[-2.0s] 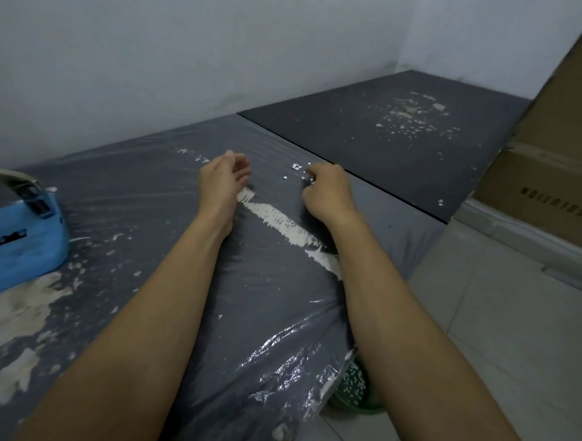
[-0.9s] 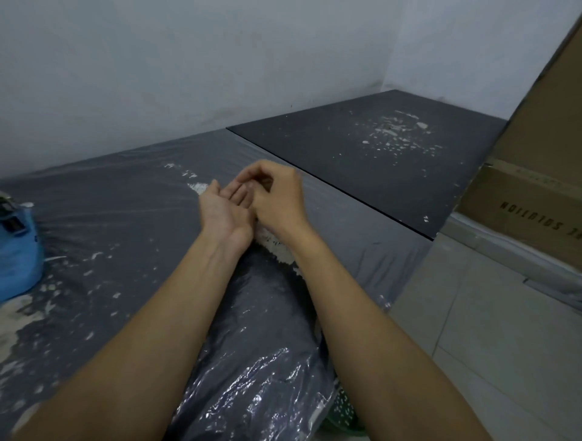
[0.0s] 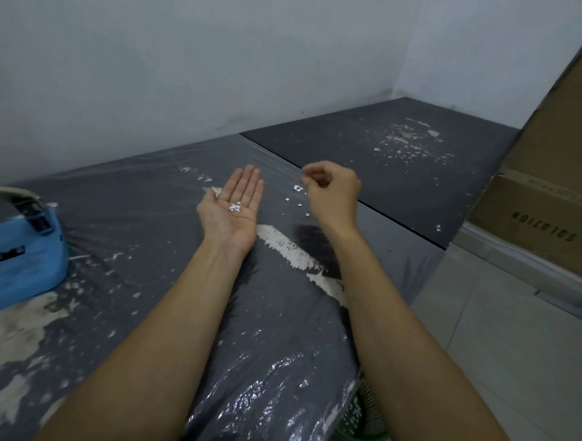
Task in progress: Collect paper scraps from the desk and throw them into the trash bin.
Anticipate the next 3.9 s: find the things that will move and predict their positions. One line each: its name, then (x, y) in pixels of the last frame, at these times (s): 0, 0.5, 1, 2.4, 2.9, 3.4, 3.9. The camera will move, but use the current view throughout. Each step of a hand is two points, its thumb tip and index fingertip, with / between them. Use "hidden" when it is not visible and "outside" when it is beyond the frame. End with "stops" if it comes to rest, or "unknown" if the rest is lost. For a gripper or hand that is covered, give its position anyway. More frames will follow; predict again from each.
left hand: (216, 187)/(250, 172) (219, 185)/(254, 175) (228, 186)/(261, 180) (224, 190)/(252, 183) (221, 188)/(254, 179) stops
right hand: (308, 182)/(302, 173) (326, 203)/(306, 192) (322, 205)/(301, 194) (254, 199)/(240, 194) (259, 198)/(245, 192) (258, 199)/(255, 186) (304, 198)/(293, 177)

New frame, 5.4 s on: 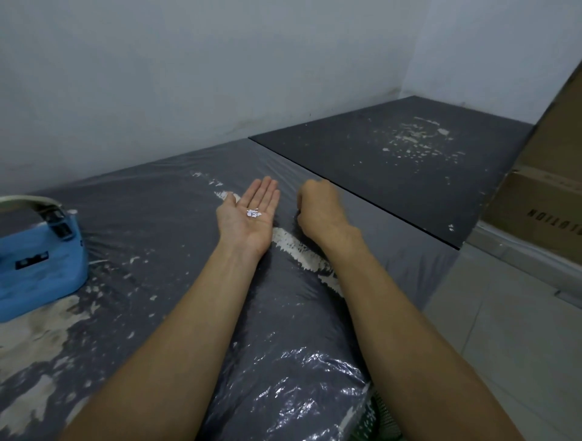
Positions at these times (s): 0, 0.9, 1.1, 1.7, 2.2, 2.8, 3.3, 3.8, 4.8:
right hand: (315, 207)/(308, 209) (259, 203)/(257, 195) (269, 198)/(264, 188) (326, 211)/(299, 194) (320, 217)/(290, 203) (315, 233)/(324, 217) (314, 223)/(298, 221) (335, 223)/(314, 220) (329, 228)/(316, 234)

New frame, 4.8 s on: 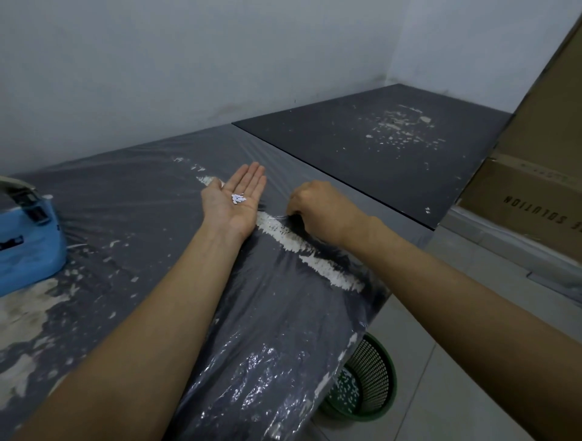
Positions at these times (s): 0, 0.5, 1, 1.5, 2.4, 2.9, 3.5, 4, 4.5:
small white paper scraps: (238, 198) (239, 199) (243, 200) (249, 200) stops
left hand: (221, 176)/(256, 168) (219, 180)/(255, 173) (222, 181)/(259, 172) (232, 180)/(266, 169) stops
right hand: (310, 211)/(298, 217) (262, 184)/(250, 177) (266, 182)/(252, 176) (322, 193)/(300, 184) (316, 216)/(297, 203) (310, 209)/(293, 211) (289, 208)/(293, 196) (311, 200)/(302, 195) (256, 187)/(257, 178)

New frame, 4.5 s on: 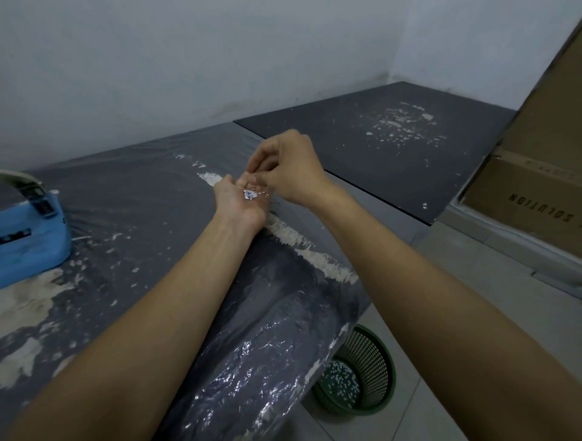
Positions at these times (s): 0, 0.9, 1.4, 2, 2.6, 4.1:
small white paper scraps: (250, 195) (326, 204) (466, 277) (437, 339) (369, 361) (390, 372)
left hand: (232, 178)/(260, 169) (298, 173)/(336, 164) (426, 233)/(470, 224) (413, 306)/(442, 302) (355, 337)/(373, 339) (345, 319)/(364, 337)
right hand: (253, 182)/(254, 173) (361, 168)/(351, 158) (497, 241)/(477, 223) (461, 319)/(448, 302) (391, 353)/(387, 339) (372, 359)/(364, 342)

